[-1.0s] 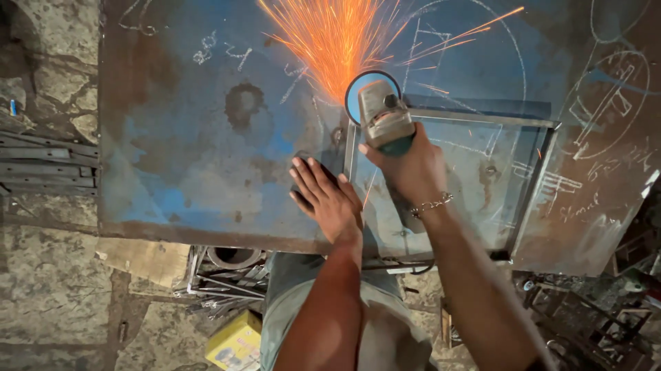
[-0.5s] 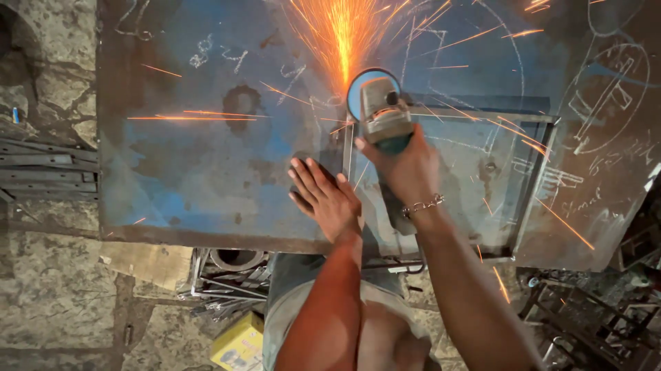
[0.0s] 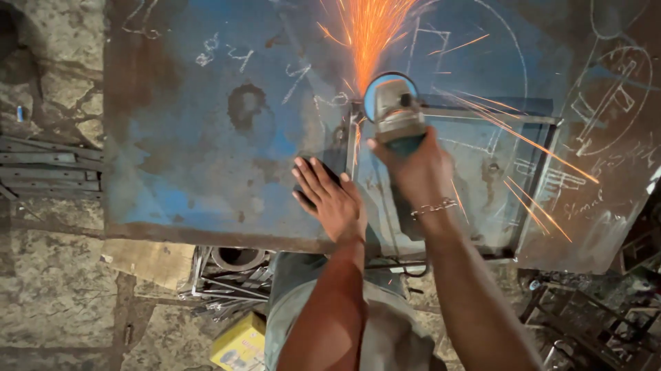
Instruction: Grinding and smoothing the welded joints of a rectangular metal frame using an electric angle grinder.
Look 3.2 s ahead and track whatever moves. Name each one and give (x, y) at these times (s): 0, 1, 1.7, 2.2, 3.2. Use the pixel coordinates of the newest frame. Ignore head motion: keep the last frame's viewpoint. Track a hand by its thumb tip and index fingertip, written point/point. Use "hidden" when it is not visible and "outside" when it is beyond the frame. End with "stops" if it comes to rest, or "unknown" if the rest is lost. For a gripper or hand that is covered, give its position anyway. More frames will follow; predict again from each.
right hand: (370, 146)/(412, 136) (376, 144)/(417, 132) (373, 139)/(421, 120) (369, 146)/(408, 121) (367, 147)/(409, 129)

